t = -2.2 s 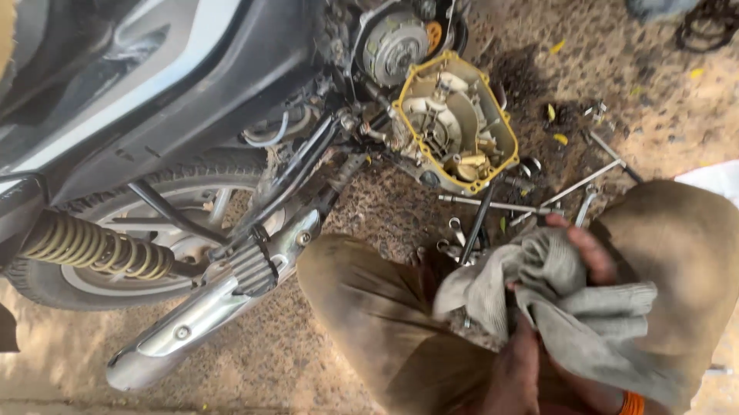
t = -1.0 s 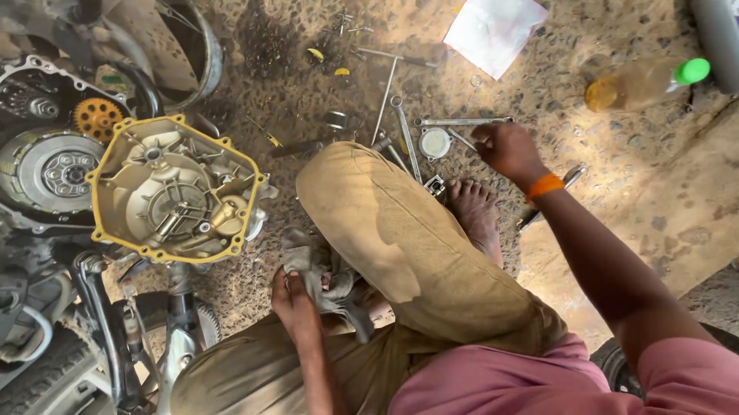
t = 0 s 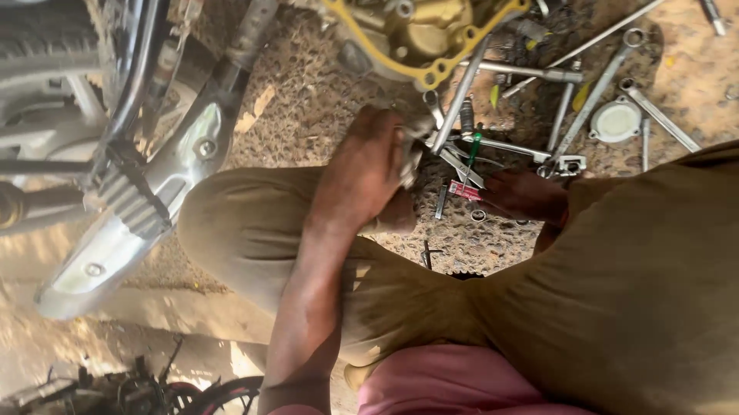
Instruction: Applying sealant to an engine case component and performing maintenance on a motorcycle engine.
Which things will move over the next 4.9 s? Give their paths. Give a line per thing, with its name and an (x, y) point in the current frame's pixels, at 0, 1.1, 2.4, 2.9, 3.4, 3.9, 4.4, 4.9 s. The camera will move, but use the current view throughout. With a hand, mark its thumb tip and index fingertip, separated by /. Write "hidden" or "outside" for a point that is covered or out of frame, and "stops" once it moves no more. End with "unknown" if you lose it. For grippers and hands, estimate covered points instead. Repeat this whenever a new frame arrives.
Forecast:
grey cloth rag: (410, 148) (438, 173) (423, 150) stops
white and red sealant tube: (465, 190) outside outside (510, 4) (497, 6) outside outside outside
left hand: (399, 137)/(400, 131) (424, 166)/(422, 141) (245, 5)/(283, 34) (262, 17)/(267, 14) (338, 33)/(321, 37) (320, 27)/(306, 26) (323, 28)/(307, 23) (321, 30)/(303, 19)
right hand: (491, 205)/(485, 194) outside outside (492, 5)/outside (483, 3)/outside outside outside outside

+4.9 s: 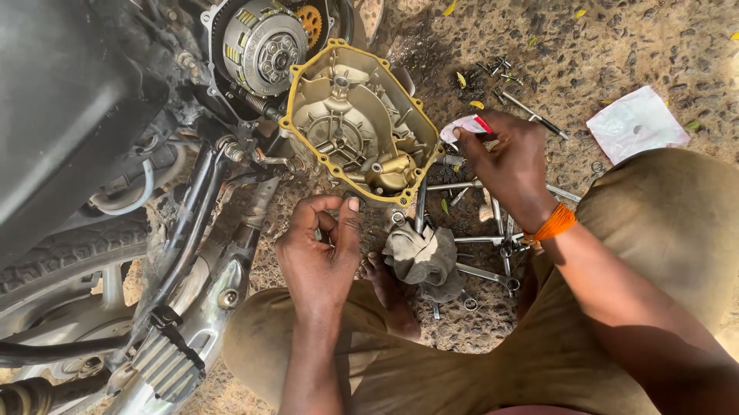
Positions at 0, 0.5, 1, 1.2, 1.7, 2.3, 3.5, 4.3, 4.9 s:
white and red sealant tube: (465, 128) (466, 142) (461, 117) (455, 108) (435, 82) (405, 48) (336, 26) (308, 49) (302, 78)
left hand: (351, 205)/(339, 202) (350, 204)/(339, 204) (347, 204)/(336, 204) (345, 204)/(333, 204) (337, 202)/(326, 203) (332, 202)/(321, 206) (259, 128)/(262, 98) (291, 128)/(297, 94) (281, 116)/(289, 91)
right hand: (460, 133)/(458, 126) (468, 144)/(466, 135) (459, 121)/(461, 112) (455, 110)/(455, 106) (433, 85)/(433, 79) (406, 53)/(402, 46) (336, 24)/(334, 17) (307, 51)/(300, 39) (302, 78)/(293, 66)

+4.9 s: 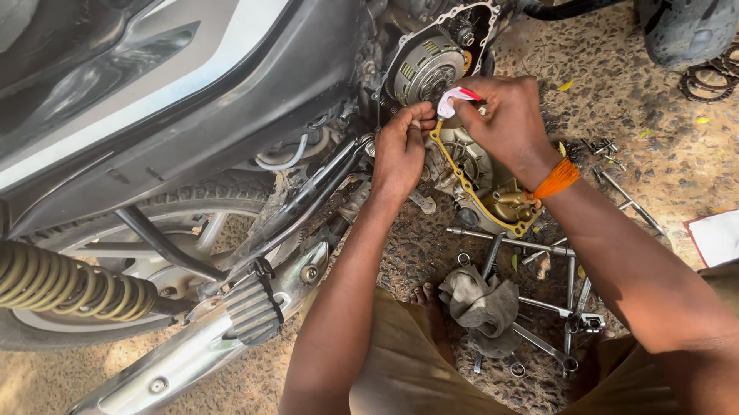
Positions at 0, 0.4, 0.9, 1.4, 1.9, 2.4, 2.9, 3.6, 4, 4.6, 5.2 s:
white and red sealant tube: (456, 100) (454, 117) (449, 119) (503, 87) (473, 109) (478, 110) (457, 110) (457, 99) (464, 100) (466, 103) (470, 101)
left hand: (416, 124)/(430, 106) (415, 120)/(430, 106) (415, 122)/(428, 107) (406, 116)/(420, 101) (453, 126)/(451, 111) (456, 129)/(460, 115) (448, 111)/(453, 103) (434, 94)/(443, 97) (405, 93)/(418, 100) stops
right hand: (456, 100)/(453, 88) (452, 119)/(449, 105) (449, 115)/(445, 105) (488, 96)/(491, 86) (488, 105)/(475, 96) (486, 96)/(479, 92) (460, 103)/(457, 91) (455, 115)/(458, 107) (457, 113)/(467, 87) (459, 116)/(469, 94) (464, 110)/(471, 96)

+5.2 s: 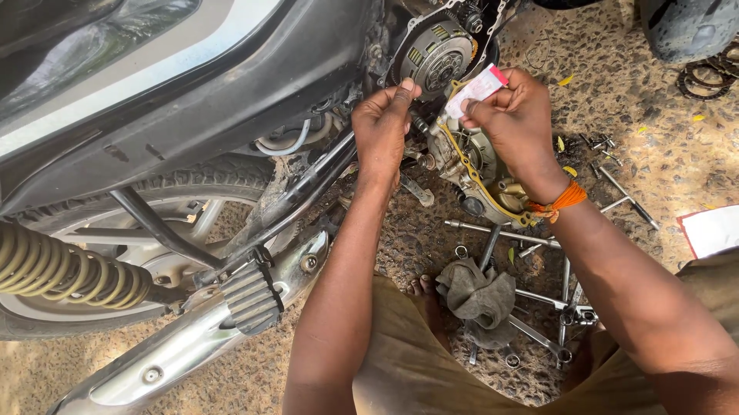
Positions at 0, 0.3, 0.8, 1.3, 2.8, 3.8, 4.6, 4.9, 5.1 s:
white and red sealant tube: (476, 91) (477, 92) (483, 95) (484, 112) (477, 114) (506, 115) (524, 152) (534, 163) (543, 172)
left hand: (409, 84)/(419, 91) (409, 84)/(421, 93) (413, 85)/(422, 94) (425, 93)/(430, 99) (444, 115)/(428, 93) (467, 122)/(427, 134) (461, 148)/(428, 149) stops
right hand: (469, 101)/(476, 87) (471, 98)/(470, 94) (474, 110)/(482, 83) (477, 124)/(489, 105) (477, 126)/(487, 106) (510, 134)/(513, 119) (520, 159)/(531, 144) (529, 168)/(542, 154) (540, 176)/(554, 163)

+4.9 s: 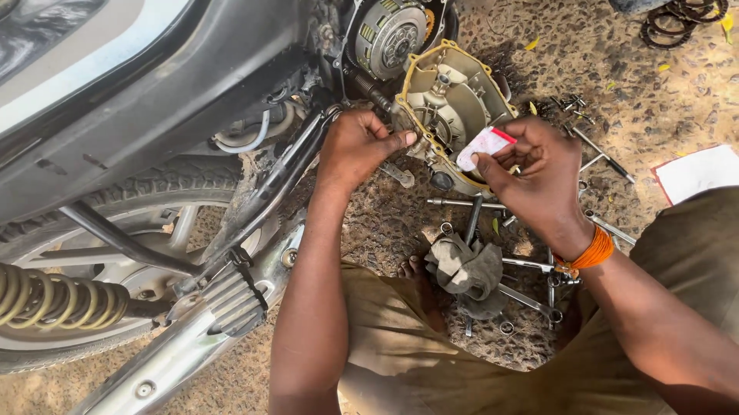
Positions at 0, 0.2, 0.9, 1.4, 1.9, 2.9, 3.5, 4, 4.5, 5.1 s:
white and red sealant tube: (485, 148) (495, 155) (523, 167) (561, 148) (498, 199) (488, 227) (375, 144) (369, 146) (372, 148) (377, 150)
left hand: (413, 140)/(381, 148) (409, 139)/(379, 146) (406, 137)/(380, 152) (402, 144)/(406, 133) (509, 191)/(497, 192) (505, 214)/(503, 221) (373, 123)/(372, 141) (367, 123)/(365, 139) (371, 125)/(368, 141) (376, 126)/(368, 145)
right hand: (481, 153)/(491, 137) (493, 160)/(504, 144) (519, 172)/(536, 156) (557, 153)/(573, 127) (518, 204)/(524, 190) (518, 219)/(517, 191) (512, 220)/(517, 166) (522, 205)/(522, 155) (526, 197)/(505, 157) (515, 216)/(501, 163)

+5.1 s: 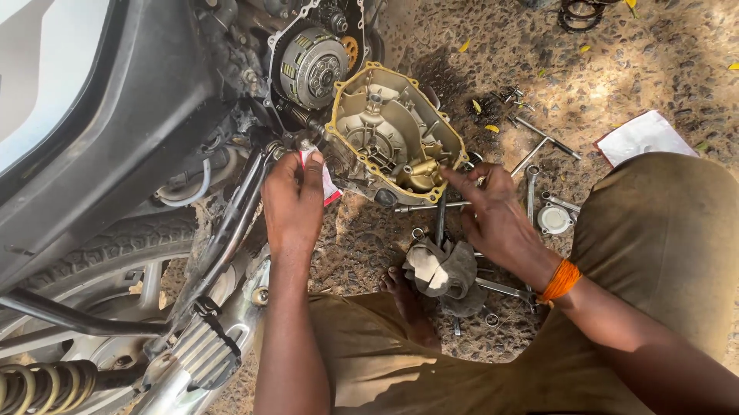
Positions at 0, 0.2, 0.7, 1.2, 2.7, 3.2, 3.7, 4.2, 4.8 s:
white and red sealant tube: (322, 176) (323, 175) (322, 174) (321, 176) (308, 138) (310, 179) (326, 178) stops
left hand: (316, 154)/(314, 173) (317, 154)/(315, 170) (315, 152)/(318, 166) (317, 156)/(317, 169) (299, 117)/(306, 132) (299, 156)/(302, 177) (320, 156)/(319, 179) (322, 148)/(320, 163) (320, 149)/(320, 173)
right hand: (473, 216)/(447, 167) (471, 218)/(444, 171) (489, 193)/(474, 147) (489, 190)/(479, 140) (485, 167)/(466, 150) (486, 160)/(465, 140) (482, 151)/(472, 132) (497, 164)/(477, 141) (487, 136)/(464, 130)

